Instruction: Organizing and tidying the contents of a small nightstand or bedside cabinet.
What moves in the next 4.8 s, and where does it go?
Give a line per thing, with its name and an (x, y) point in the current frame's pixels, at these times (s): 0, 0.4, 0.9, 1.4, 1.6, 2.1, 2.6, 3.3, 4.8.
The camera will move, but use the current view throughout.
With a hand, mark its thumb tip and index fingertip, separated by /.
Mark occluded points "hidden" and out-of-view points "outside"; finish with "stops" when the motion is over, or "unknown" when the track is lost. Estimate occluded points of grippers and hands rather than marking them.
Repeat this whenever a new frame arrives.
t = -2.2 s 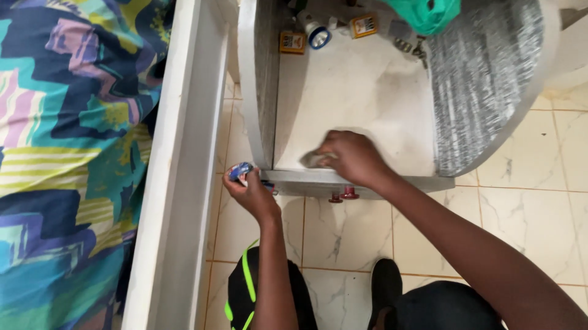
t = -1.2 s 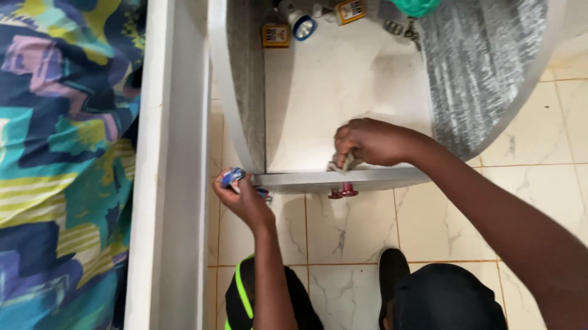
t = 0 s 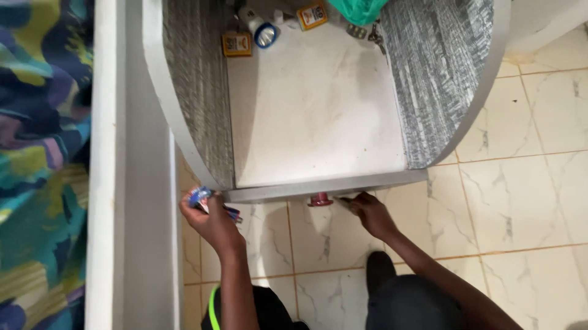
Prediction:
olive-beige cleaning cloth: (347, 203) (382, 197) (362, 204) (311, 258) (313, 268) (349, 253) (243, 208) (335, 198) (265, 202)
crumpled blue toothpaste tube: (202, 198) (203, 203) (187, 223) (245, 280) (284, 321) (348, 288) (369, 279) (371, 264) (379, 249)
left hand: (213, 193)/(197, 189) (213, 198)/(198, 195) (194, 218)/(175, 210) (245, 272)/(247, 246) outside/(316, 285) (338, 302)/(347, 247) (285, 207)/(262, 201) (358, 212)/(360, 212) (249, 200)/(249, 186)
right hand: (356, 209)/(351, 203) (370, 195)/(371, 195) (355, 213)/(345, 209) (328, 270)/(322, 260) (332, 287)/(320, 277) (359, 317)/(356, 275) (379, 284)/(374, 276) (382, 273)/(372, 259) (393, 261)/(382, 249)

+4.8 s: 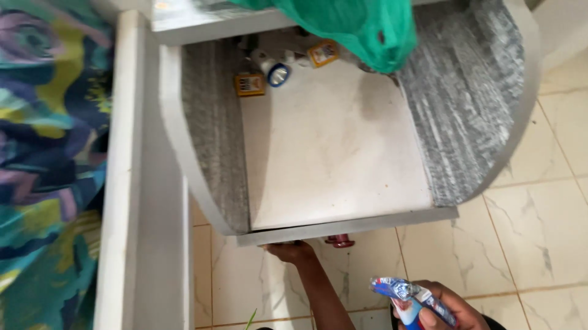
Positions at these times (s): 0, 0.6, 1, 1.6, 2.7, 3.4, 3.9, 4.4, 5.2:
olive-beige cleaning cloth: (280, 244) (231, 259) (167, 218) (218, 251) (103, 82) (283, 305) (375, 310) (407, 225) (279, 218)
crumpled blue toothpaste tube: (406, 299) (425, 275) (383, 280) (372, 276) (397, 296) (413, 288) (334, 318) outside (265, 271)
left hand: (264, 243)/(263, 227) (229, 268)/(222, 263) (125, 192)/(147, 152) (202, 202)/(217, 192) (117, 124)/(90, 74) (266, 312)/(274, 284) (325, 294)/(344, 286) outside/(320, 252) (274, 253)/(266, 265)
right hand: (423, 314)/(409, 298) (434, 290)/(420, 276) (399, 291)/(384, 278) (389, 282)/(376, 269) (418, 304)/(400, 291) (435, 297)/(416, 280) outside/(371, 311) (426, 245)/(426, 220) (275, 232)/(279, 212)

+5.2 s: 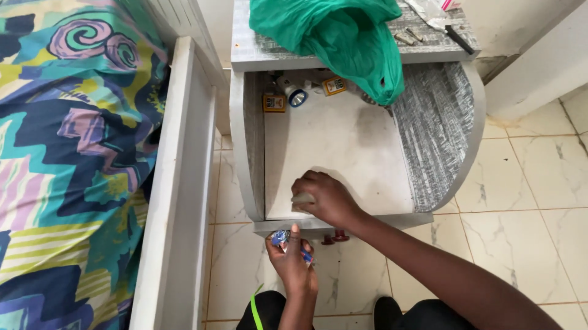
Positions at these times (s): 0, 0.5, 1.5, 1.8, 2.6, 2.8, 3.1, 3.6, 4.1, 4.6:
olive-beige cleaning cloth: (303, 199) (352, 161) (311, 195) (397, 202) (499, 180) (468, 174) (501, 150) (329, 252) (323, 251) (317, 252)
crumpled blue toothpaste tube: (287, 242) (295, 243) (296, 243) (291, 246) (278, 240) (284, 241) (289, 249) (309, 266) (305, 267) (299, 269)
green bag: (333, 33) (333, 33) (333, 33) (333, 33) (333, 33) (333, 33) (333, 33) (333, 33) (308, 28) (368, 116)
left hand: (295, 228)/(287, 238) (300, 227)/(293, 234) (300, 226)/(294, 233) (294, 228)/(290, 236) (288, 224)/(277, 228) (294, 226)/(281, 229) (299, 236)/(285, 233) (303, 247)/(311, 236) (294, 247)/(304, 240) (286, 247)/(299, 240)
right hand: (299, 209)/(303, 195) (347, 170)/(334, 160) (316, 206)/(297, 206) (405, 205)/(386, 207) (479, 193)/(492, 179) (458, 181)/(457, 160) (486, 162)/(508, 134) (366, 255)/(326, 213) (326, 62)/(296, 15) (391, 98)/(352, 98)

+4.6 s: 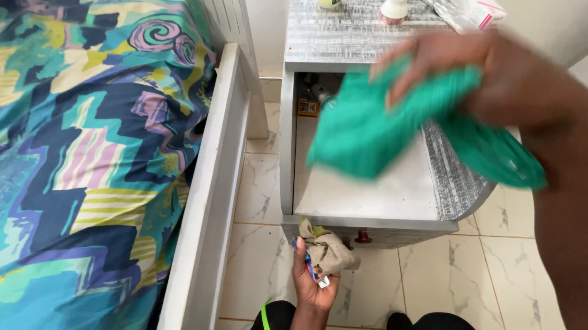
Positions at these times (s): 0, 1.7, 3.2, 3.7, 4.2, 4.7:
olive-beige cleaning cloth: (329, 248) (326, 235) (313, 228) stops
crumpled blue toothpaste tube: (310, 263) (310, 251) (298, 245) stops
green bag: (409, 115) (391, 127) stops
white bottle with round cap: (394, 9) hidden (318, 107) stops
white and pink carton: (482, 13) (482, 13) (482, 13) (487, 3) (531, 6) (496, 15)
left hand: (300, 240)/(312, 235) (300, 230)/(306, 217) (288, 225)/(295, 223) stops

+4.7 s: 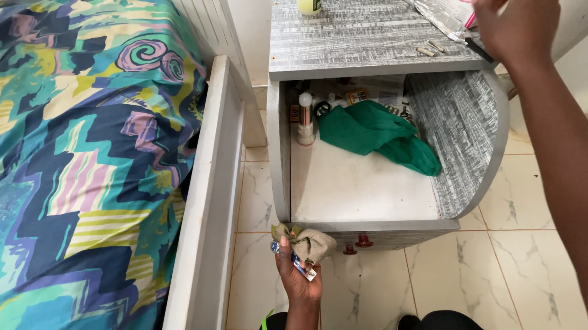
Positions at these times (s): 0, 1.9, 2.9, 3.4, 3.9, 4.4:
olive-beige cleaning cloth: (309, 243) (306, 243) (304, 245) (306, 242) (305, 240) (384, 214)
crumpled blue toothpaste tube: (294, 259) (291, 261) (290, 264) (291, 261) (289, 258) (301, 272)
foil-wrapped knife with black handle: (445, 22) hidden (367, 186) (360, 154) stops
left hand: (282, 240)/(290, 237) (279, 239)/(286, 236) (276, 243)/(283, 239) (279, 241)/(286, 237) (279, 240)/(284, 234) (298, 253)/(289, 226)

